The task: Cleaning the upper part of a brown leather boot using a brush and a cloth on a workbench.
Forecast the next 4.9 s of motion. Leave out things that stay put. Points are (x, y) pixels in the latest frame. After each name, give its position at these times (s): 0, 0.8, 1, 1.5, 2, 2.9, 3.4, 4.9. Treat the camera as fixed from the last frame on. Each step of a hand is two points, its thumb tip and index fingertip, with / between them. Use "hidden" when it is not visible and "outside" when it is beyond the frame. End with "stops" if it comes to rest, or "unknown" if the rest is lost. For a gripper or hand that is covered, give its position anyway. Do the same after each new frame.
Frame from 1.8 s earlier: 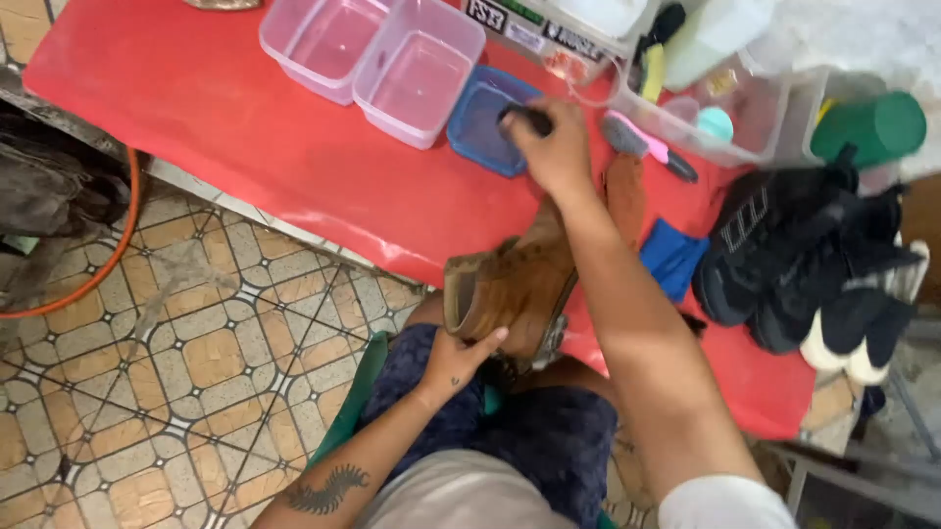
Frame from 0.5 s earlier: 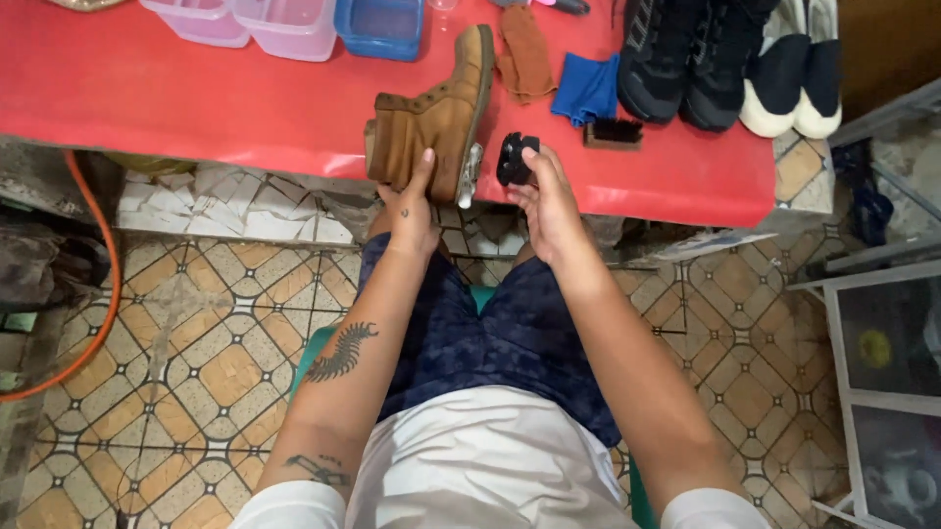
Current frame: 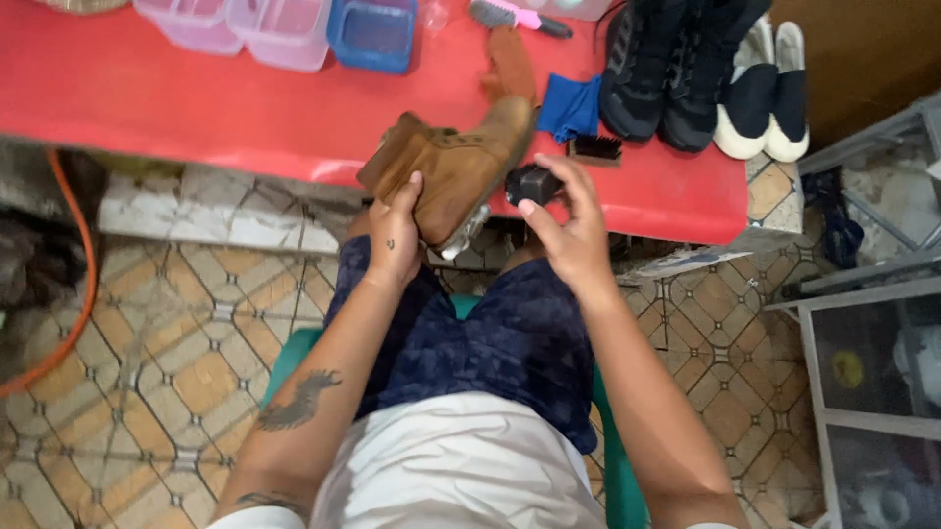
brown leather boot: (453, 169) (426, 194) (432, 193) (440, 198) (440, 228) (425, 252) (421, 252) (429, 260)
black shoe brush: (532, 184) (521, 247) (536, 213) (497, 288) (512, 280) (587, 229) (585, 234) (620, 221)
left hand: (425, 160)/(408, 160) (393, 192)/(393, 165) (400, 196)/(398, 162) (411, 206)/(408, 171) (396, 232)/(398, 201) (364, 261)/(373, 228) (358, 261)/(364, 223) (367, 265)/(377, 226)
right hand: (519, 206)/(538, 158) (491, 290)/(515, 231) (510, 253)/(538, 184) (479, 349)/(477, 270) (492, 328)/(501, 256) (548, 261)/(580, 205) (540, 265)/(588, 211) (572, 250)/(623, 195)

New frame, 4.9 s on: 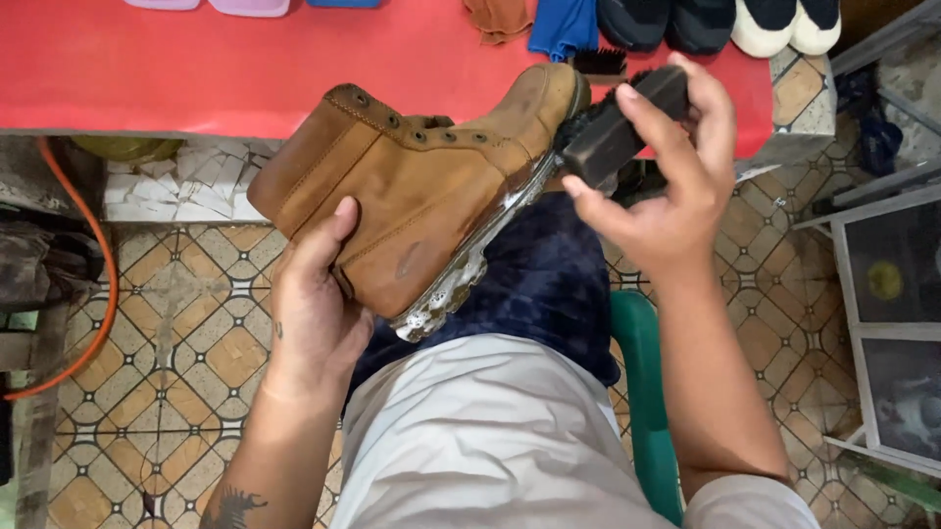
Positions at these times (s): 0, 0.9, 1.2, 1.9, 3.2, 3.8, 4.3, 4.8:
brown leather boot: (416, 198) (423, 202) (418, 204) (419, 214) (415, 229) stops
black shoe brush: (622, 126) (603, 187) (608, 179) (647, 141) (657, 145) (654, 173) (684, 123) (668, 159)
left hand: (347, 208)/(357, 168) (346, 214)/(356, 167) (342, 214)/(357, 171) (342, 221)/(353, 180) (342, 224)/(337, 181) (337, 220)/(332, 175) (333, 214)/(334, 173) (325, 218)/(328, 175)
right hand: (572, 169)/(623, 93) (572, 246)/(604, 160) (569, 227)/(614, 151) (612, 189)/(656, 103) (627, 203)/(638, 111) (620, 249)/(625, 142) (644, 170)/(696, 89) (616, 222)/(685, 135)

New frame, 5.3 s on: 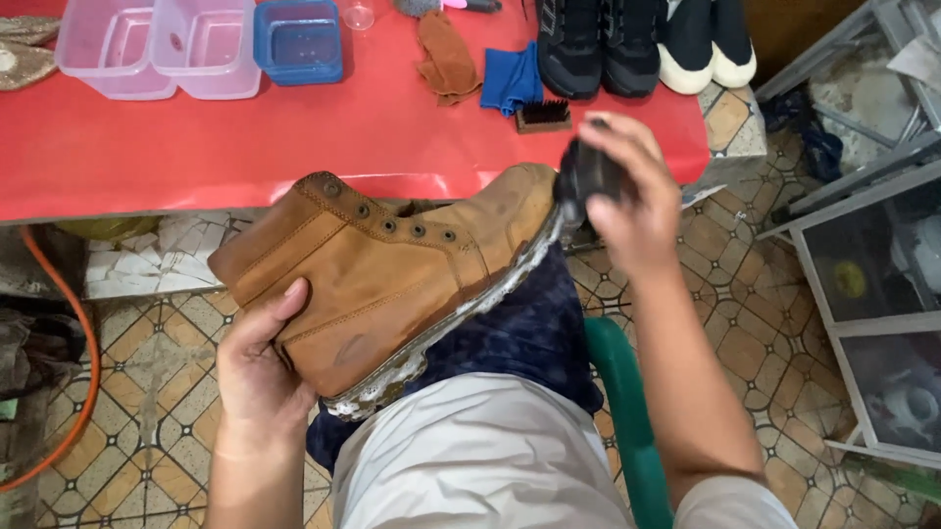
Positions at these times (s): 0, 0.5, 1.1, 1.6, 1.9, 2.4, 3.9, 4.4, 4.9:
brown leather boot: (379, 279) (329, 210) (325, 168) (338, 141) (356, 138) (351, 136) (355, 144) (354, 144) (343, 134)
black shoe brush: (591, 170) (543, 149) (601, 151) (610, 145) (601, 137) stops
left hand: (302, 283)/(305, 243) (270, 211)/(270, 197) (288, 161)/(280, 168) (314, 146)/(305, 148) (340, 161)/(331, 149) (338, 135)/(316, 147) (341, 156)/(321, 158) (337, 158)/(318, 158) (325, 160)/(320, 146)
right hand: (579, 207)/(582, 133) (568, 135)/(554, 141) (633, 160)/(616, 162) (639, 165)/(629, 166) (612, 165)/(620, 154) (606, 166)/(629, 164) (603, 161)/(631, 159) (616, 167)/(636, 166) (467, 89)/(481, 49)

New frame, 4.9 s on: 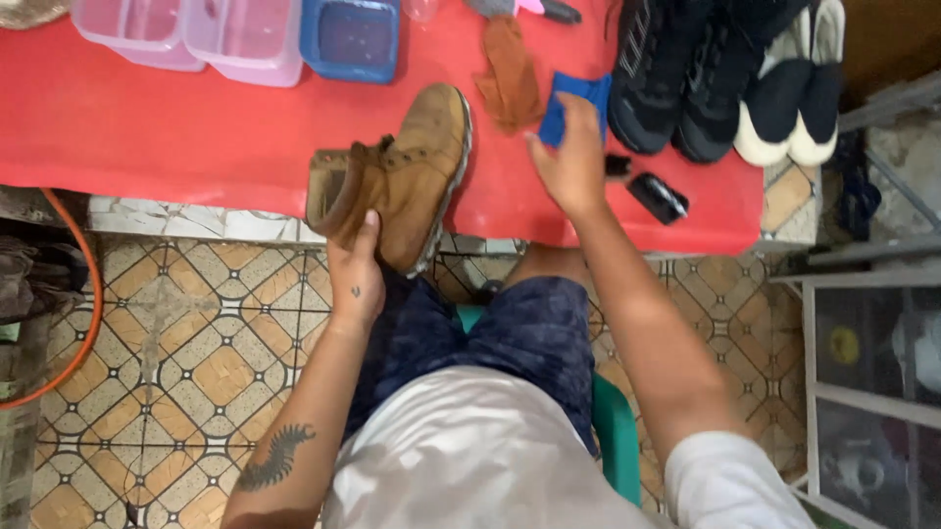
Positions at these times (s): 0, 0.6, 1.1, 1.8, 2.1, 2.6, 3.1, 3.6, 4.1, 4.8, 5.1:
brown leather boot: (394, 181) (387, 172) (394, 177) (400, 167) (403, 151) (404, 143) (392, 141) (388, 143) (384, 140) (394, 148) (396, 141)
orange cloth: (509, 76) (483, 62) (463, 91) (472, 154) (459, 187) (452, 201) (533, 167) (507, 125) (477, 83) (475, 107) (473, 135)
left hand: (373, 212)/(367, 187) (359, 207)/(357, 189) (367, 202)/(352, 189) (375, 190)/(362, 177) (386, 171)/(367, 161) (392, 143)/(371, 143) (363, 133)/(348, 136) (358, 141)/(343, 139) (357, 153)/(355, 138) (366, 148)/(351, 145) (371, 141)/(353, 147)
right hand: (531, 133)/(557, 95) (499, 61)/(477, 35) (474, 129)/(467, 101) (472, 187)/(464, 157) (453, 220)/(445, 195) (452, 234)/(441, 215) (568, 162)/(559, 154) (509, 117)/(517, 97) (480, 72)/(479, 53) (466, 88)/(465, 76) (465, 119)/(465, 107)

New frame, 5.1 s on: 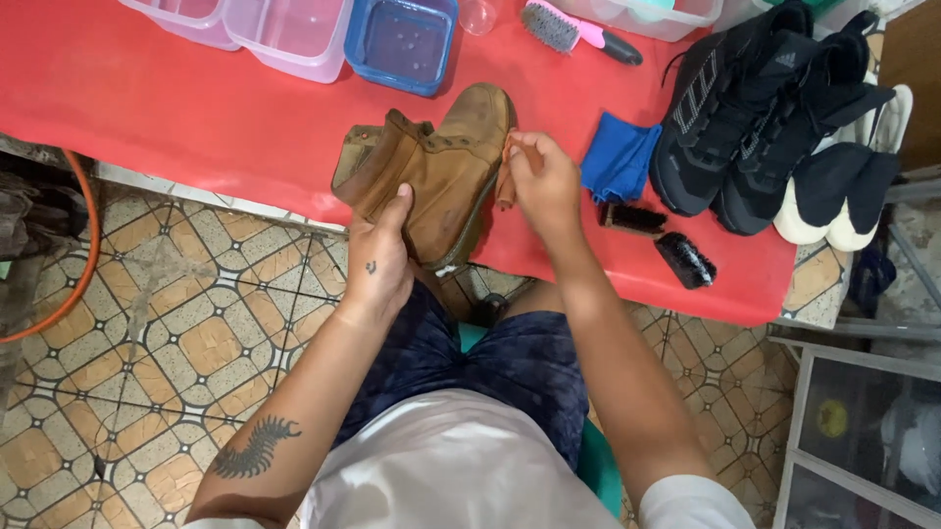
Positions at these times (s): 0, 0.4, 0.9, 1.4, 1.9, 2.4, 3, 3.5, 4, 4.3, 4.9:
orange cloth: (510, 172) (503, 216) (496, 247) (481, 261) (484, 277) (494, 261) (487, 244) (532, 213) (462, 285) (532, 229) (507, 264)
left hand: (406, 172)/(385, 167) (425, 163)/(400, 164) (424, 157)/(402, 158) (421, 151)/(397, 151) (408, 149)/(398, 145) (415, 157)/(392, 157) (415, 154)/(388, 149) (411, 155)/(395, 153) (408, 153)/(388, 148) (407, 148)/(390, 146) (416, 149)/(389, 144)
right hand: (505, 153)/(507, 139) (498, 203)/(495, 188) (488, 237)/(488, 214) (481, 265)/(474, 244) (469, 298)/(466, 282) (473, 264)/(462, 252) (483, 239)/(487, 225) (512, 232)/(541, 182) (465, 289)/(443, 268) (539, 249)/(537, 213) (522, 269)/(502, 245)

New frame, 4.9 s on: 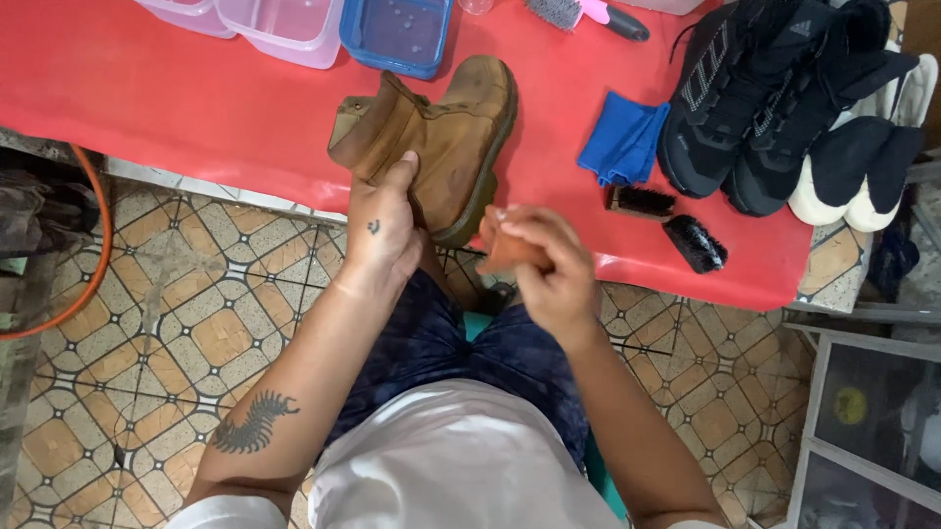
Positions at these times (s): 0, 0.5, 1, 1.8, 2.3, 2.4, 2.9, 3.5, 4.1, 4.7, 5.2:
brown leather boot: (429, 145) (426, 152) (425, 153) (422, 151) (417, 152) (419, 156) (424, 160) (453, 164) (439, 164) (446, 219) (445, 232)
black shoe brush: (694, 244) (694, 244) (694, 244) (694, 244) (694, 244) (694, 244) (694, 244) (694, 244) (701, 247) (689, 316) (571, 319)
orange cloth: (509, 247) (567, 166) (556, 103) stops
left hand: (413, 130)/(387, 127) (411, 147)/(388, 137) (396, 163)/(377, 155) (396, 169)/(363, 169) (398, 181)/(326, 166) (402, 184)/(310, 159) (420, 191)/(369, 166) (441, 197)/(420, 180) (417, 190)/(405, 173) (413, 220)/(424, 179) (414, 220)/(407, 229)
right hand: (524, 251)/(502, 226) (565, 174)/(578, 140) (550, 202)/(570, 156) (518, 183)/(505, 151) (529, 189)/(537, 166) (522, 216)/(534, 203) (511, 247)/(526, 210) (652, 237)/(720, 237) (684, 256)/(715, 256) (727, 333)/(669, 305) (581, 334)/(588, 290)

